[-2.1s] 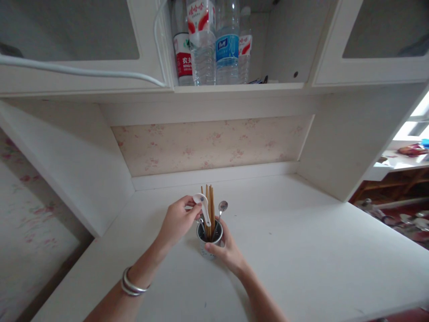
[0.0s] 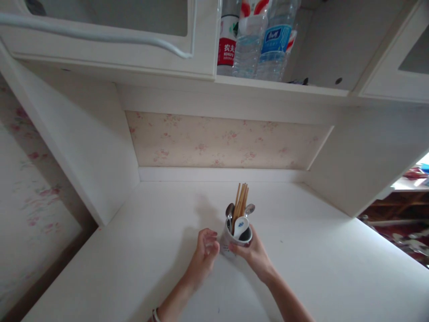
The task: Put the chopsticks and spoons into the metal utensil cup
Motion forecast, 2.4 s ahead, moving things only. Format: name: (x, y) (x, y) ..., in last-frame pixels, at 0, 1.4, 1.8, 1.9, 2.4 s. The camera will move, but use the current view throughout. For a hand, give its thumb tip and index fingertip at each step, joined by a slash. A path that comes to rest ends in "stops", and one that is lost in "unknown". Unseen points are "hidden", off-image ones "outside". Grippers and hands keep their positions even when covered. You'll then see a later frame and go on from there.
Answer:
metal utensil cup: (235, 239) (267, 207) stops
white ceramic soup spoon: (239, 229) (273, 201) stops
left hand: (217, 242)/(215, 235) (223, 242)/(213, 251) (220, 237)/(210, 248) (220, 237)/(210, 249) (220, 237)/(206, 250)
right hand: (230, 243)/(236, 223) (260, 213)/(269, 206) (264, 211)/(279, 202) (267, 214)/(285, 206) (276, 225)/(286, 240)

